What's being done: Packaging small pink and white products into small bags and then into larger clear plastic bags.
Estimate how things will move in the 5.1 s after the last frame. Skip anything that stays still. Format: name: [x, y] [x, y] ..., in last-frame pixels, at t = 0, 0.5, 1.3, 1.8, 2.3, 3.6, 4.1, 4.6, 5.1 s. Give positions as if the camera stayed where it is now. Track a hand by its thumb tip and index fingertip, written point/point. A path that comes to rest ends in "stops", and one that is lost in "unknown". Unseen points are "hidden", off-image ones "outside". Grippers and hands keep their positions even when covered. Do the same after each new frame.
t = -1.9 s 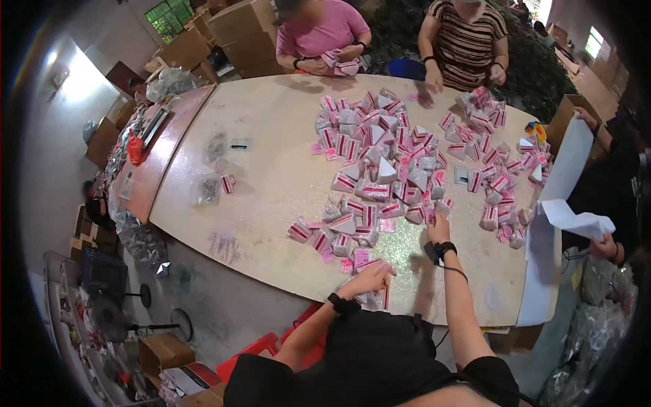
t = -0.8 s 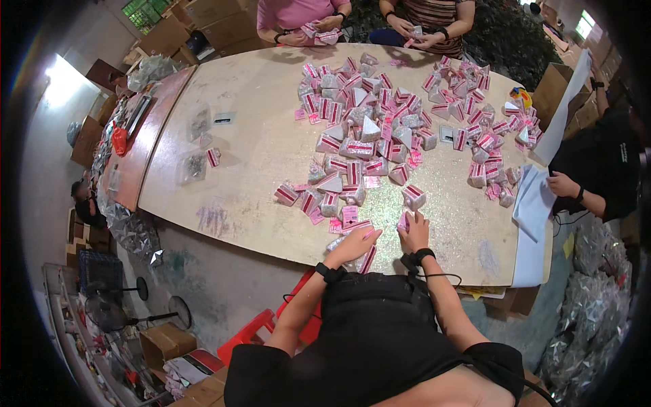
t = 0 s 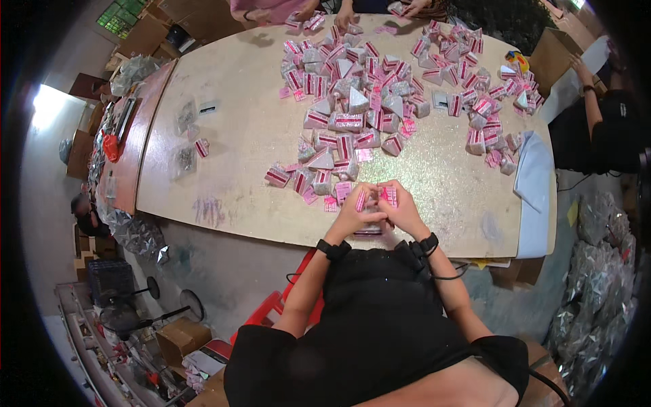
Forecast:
bunch of pink and white cake-slice ornaments: [366, 217] [363, 220] [352, 218] [360, 219] [367, 222] [356, 207] [365, 210] [363, 214] [359, 210]
pink and white cake-slice ornament: [366, 139] [366, 139] [366, 139] [376, 167] hidden hidden hidden hidden hidden
pink and white cake-slice ornament: hidden hidden hidden hidden hidden [389, 130] [421, 124] [432, 160] [396, 218]
pink and white cake-slice ornament: [393, 144] [393, 144] [393, 144] [393, 144] [393, 144] [393, 144] [399, 143] [411, 166] [379, 170]
left hand: [385, 217]/[376, 192] [382, 222]/[378, 195] [362, 207]/[361, 206] [371, 206]/[367, 197] [374, 220]/[368, 206] [380, 210]/[378, 203] [379, 210]/[382, 205] [389, 211]/[385, 207] [382, 207]/[376, 205]
right hand: [381, 198]/[380, 186] [377, 208]/[374, 206] [370, 171]/[368, 161] [390, 202]/[392, 196] [391, 224]/[387, 220] [414, 139]/[411, 128] [417, 162]/[419, 157] [415, 193]/[418, 190] [429, 208]/[427, 204]

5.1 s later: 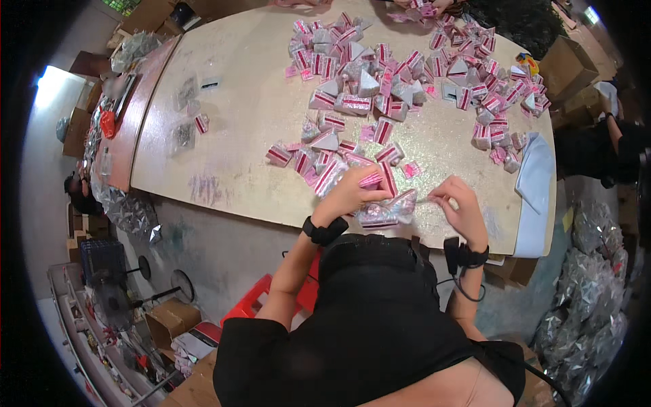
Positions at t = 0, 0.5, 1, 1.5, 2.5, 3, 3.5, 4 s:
left hand: [390, 193]/[383, 190] [403, 231]/[404, 204] [404, 226]/[402, 195] [395, 207]/[386, 181] [391, 218]/[404, 189] [398, 215]/[399, 172] [394, 215]/[395, 169] [382, 202]/[391, 182]
right hand: [437, 197]/[436, 193] [401, 217]/[398, 206] [396, 217]/[395, 200] [395, 201]/[402, 195] [401, 217]/[395, 208] [398, 221]/[391, 211] [401, 219]/[397, 212] [386, 218]/[375, 197]

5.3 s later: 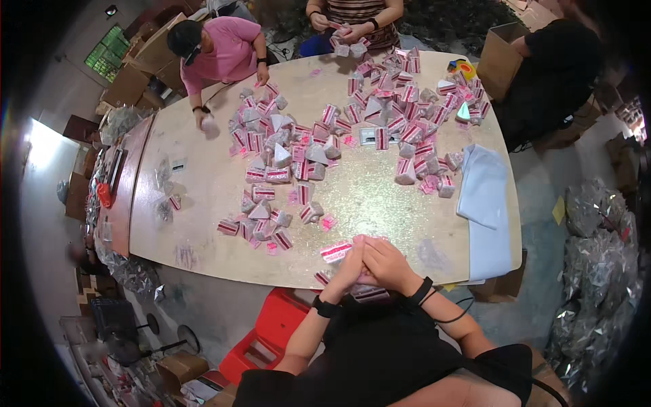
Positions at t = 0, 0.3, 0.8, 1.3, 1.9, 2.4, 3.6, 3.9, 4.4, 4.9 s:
bunch of pink and white cake-slice ornaments: [352, 271] [365, 249] [368, 244] [363, 246] [363, 247] [355, 250] [380, 238] [371, 242] [377, 236] [384, 244]
left hand: [360, 240]/[375, 252] [375, 219]/[387, 231] [375, 209]/[388, 229] [365, 219]/[369, 235] [364, 223]/[363, 231] [364, 236]/[362, 238] [396, 226]/[397, 224] [397, 242]/[391, 228] [389, 228]/[391, 214] [370, 227]/[369, 212]
right hand: [359, 276]/[360, 250] [373, 252]/[376, 224] [367, 251]/[373, 224] [408, 234]/[415, 221] [415, 237]/[416, 235] [406, 232]/[406, 229] [417, 221]/[420, 219] [398, 241]/[395, 229] [403, 231]/[403, 232] [375, 225]/[375, 225]

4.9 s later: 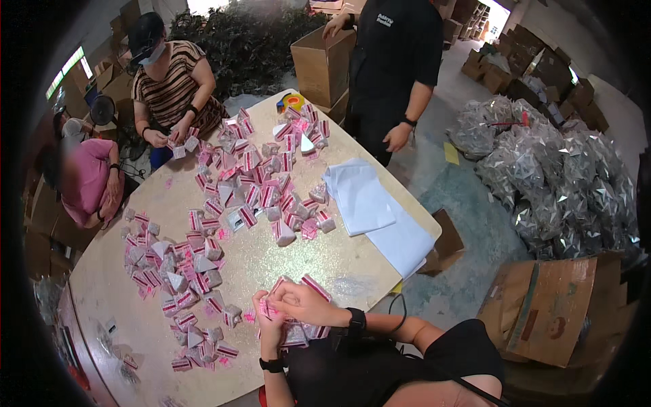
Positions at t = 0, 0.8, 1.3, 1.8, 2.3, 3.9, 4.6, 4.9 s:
bunch of pink and white cake-slice ornaments: [295, 313] [287, 317] [295, 317] [275, 325] [290, 311] [282, 309] stops
left hand: [272, 309]/[265, 294] [285, 300]/[289, 298] [287, 298]/[286, 290] [267, 306]/[267, 302] [304, 291]/[299, 281] [285, 291]/[275, 284] [289, 291]/[278, 285] [291, 292]/[280, 284]
right hand: [274, 304]/[275, 303] [292, 323]/[274, 300] [304, 291]/[299, 288] [328, 269]/[322, 260] [305, 280]/[314, 273] [289, 290]/[286, 287] [285, 297]/[281, 292] [285, 300]/[281, 294]

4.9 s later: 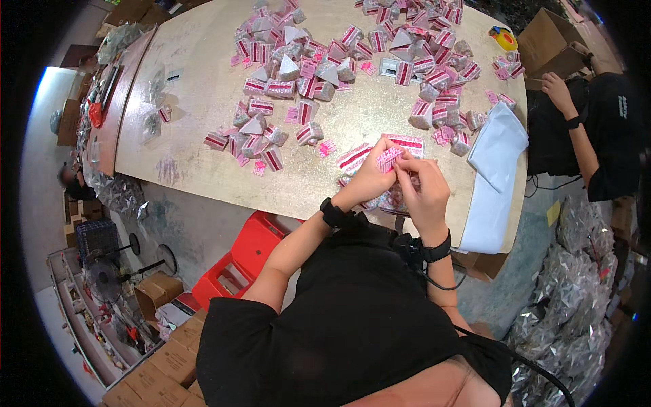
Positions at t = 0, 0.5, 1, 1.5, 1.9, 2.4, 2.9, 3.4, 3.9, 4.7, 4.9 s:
bunch of pink and white cake-slice ornaments: [382, 173] [367, 180] [378, 186] [370, 178] [364, 170] [359, 163] [349, 165] [349, 173] [349, 176] [364, 177] [362, 178]
left hand: [403, 168]/[403, 153] [401, 185]/[403, 167] [405, 184]/[401, 172] [396, 170]/[393, 171] [377, 155]/[371, 158] [369, 144]/[365, 148] [362, 152]/[359, 154] [354, 173]/[350, 173] [352, 169]/[350, 164] [374, 167]/[370, 166] [374, 170]/[370, 169]
right hand: [401, 170]/[405, 163] [402, 184]/[402, 171] [414, 185]/[413, 178] [409, 179]/[409, 170] [420, 192]/[416, 189] [421, 194]/[421, 193] [417, 204]/[413, 203] [401, 181]/[397, 177] [385, 179]/[377, 174] [374, 174]/[371, 163] [375, 174]/[372, 171]

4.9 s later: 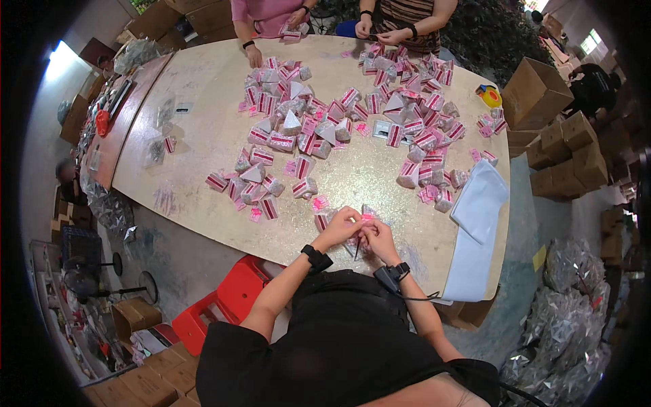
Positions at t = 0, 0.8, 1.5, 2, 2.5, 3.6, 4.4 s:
bunch of pink and white cake-slice ornaments: [351, 232] [358, 231] [357, 241] [369, 244] [381, 264] [376, 175] hidden
left hand: [363, 224]/[359, 224] [371, 234]/[379, 240] [345, 242]/[359, 236] [364, 256]/[374, 251] [332, 276]/[332, 273] [262, 243]/[262, 243] [253, 243]/[249, 233]
right hand: [363, 228]/[361, 226] [361, 275]/[359, 280] [383, 249]/[380, 254] [357, 248]/[356, 244] [358, 285]/[359, 287] [392, 132]/[399, 144] [307, 205]/[311, 186]

